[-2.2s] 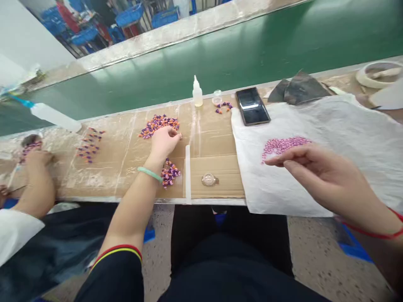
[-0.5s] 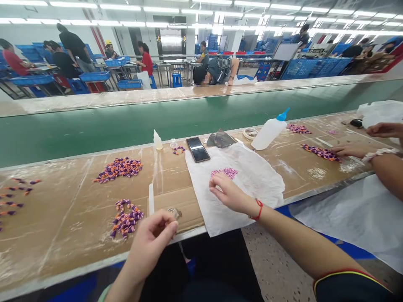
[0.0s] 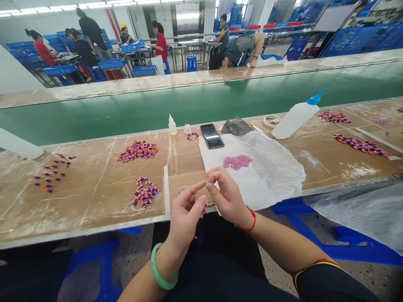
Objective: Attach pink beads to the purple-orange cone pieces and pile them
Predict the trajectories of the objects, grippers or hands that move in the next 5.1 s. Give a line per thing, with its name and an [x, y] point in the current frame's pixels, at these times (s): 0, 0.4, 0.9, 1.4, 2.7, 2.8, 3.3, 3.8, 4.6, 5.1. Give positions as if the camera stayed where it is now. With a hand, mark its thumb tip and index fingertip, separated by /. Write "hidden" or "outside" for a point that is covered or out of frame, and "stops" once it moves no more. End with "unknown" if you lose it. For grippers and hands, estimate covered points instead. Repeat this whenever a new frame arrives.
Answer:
purple-orange cone piece: hidden hidden hidden [200, 194] [196, 205] [193, 204] hidden hidden [169, 207] [173, 215]
small pink bead: [207, 182] hidden hidden hidden [198, 204] [195, 203] hidden hidden [171, 204] [174, 213]
thin glue applicator pin: hidden hidden hidden hidden hidden hidden hidden hidden [178, 199] [181, 210]
left hand: [208, 196]/[206, 183] [208, 196]/[205, 192] [208, 196]/[205, 201] [198, 197]/[203, 202] [197, 205]/[194, 212] [194, 202]/[191, 210] [174, 200]/[173, 203] [174, 207]/[171, 213] [173, 209]/[170, 208] [177, 220]/[172, 216]
right hand: [208, 183]/[209, 188] [208, 187]/[204, 192] [204, 195]/[206, 198] [202, 197]/[204, 198] [200, 201]/[204, 208] [198, 198]/[202, 206] [191, 188]/[194, 194] [191, 188]/[193, 191] [176, 197]/[183, 201] [179, 210]/[185, 214]

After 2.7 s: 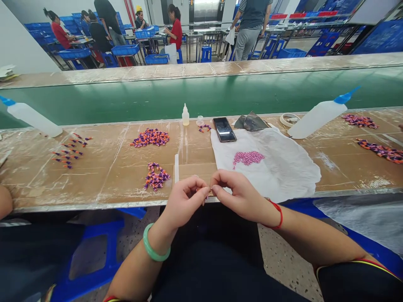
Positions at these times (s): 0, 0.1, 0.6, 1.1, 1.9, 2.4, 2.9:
purple-orange cone piece: [208, 190] [206, 189] hidden hidden [183, 190] [188, 196] [192, 197]
small pink bead: [210, 190] [208, 188] hidden hidden [184, 188] [189, 194] [193, 195]
thin glue applicator pin: hidden hidden hidden hidden [190, 184] [195, 193] [197, 194]
left hand: [210, 190]/[206, 197] [207, 188]/[203, 195] [186, 185]/[184, 188] [184, 192]/[181, 197] [187, 191]/[182, 192] [192, 200]/[187, 197] [196, 201]/[190, 198]
right hand: [213, 187]/[216, 194] [211, 184]/[215, 192] [201, 176]/[204, 182] [201, 177]/[202, 180] [189, 182]/[195, 186] [194, 193]/[198, 197] [198, 195]/[201, 200]

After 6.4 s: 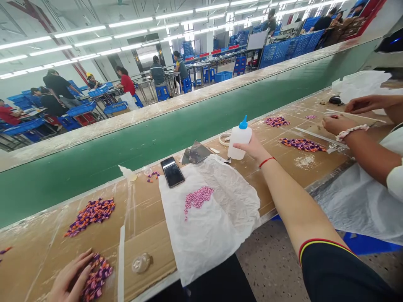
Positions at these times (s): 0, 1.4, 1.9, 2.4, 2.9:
left hand: [89, 267]/[94, 259] [100, 262]/[105, 248] [97, 269]/[100, 254] [94, 272]/[98, 257] [94, 273]/[98, 258]

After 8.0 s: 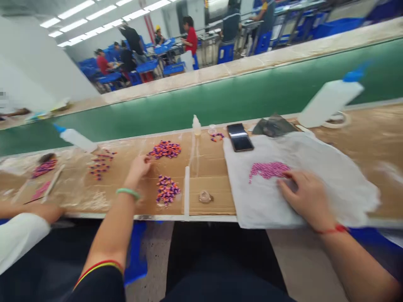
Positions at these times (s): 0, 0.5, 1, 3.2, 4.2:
purple-orange cone piece: [147, 159] [154, 176] [172, 197] hidden [207, 220]
small pink bead: hidden hidden [268, 177] hidden [208, 220]
left hand: [155, 158]/[151, 158] [161, 177]/[157, 177] [173, 193]/[169, 199] [211, 222]/[212, 227] [205, 222]/[208, 230]
right hand: [278, 181]/[280, 179] [273, 184]/[273, 185] [271, 179]/[271, 182] unknown

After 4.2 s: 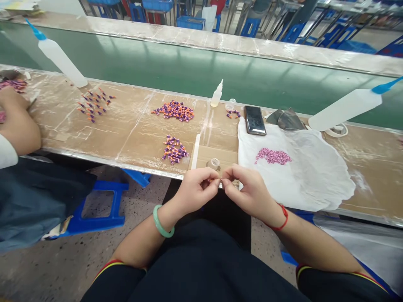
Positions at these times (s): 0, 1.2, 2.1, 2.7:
purple-orange cone piece: [219, 180] [200, 167] [207, 168] [213, 176]
small pink bead: [221, 180] [201, 166] [210, 167] [216, 174]
thin glue applicator pin: hidden [218, 160] [215, 166] [221, 177]
left hand: [218, 181]/[218, 188] [203, 168]/[200, 168] [211, 168]/[207, 171] [220, 178]/[211, 179]
right hand: [226, 179]/[228, 187] [221, 161]/[225, 165] [218, 164]/[222, 170] [225, 176]/[228, 183]

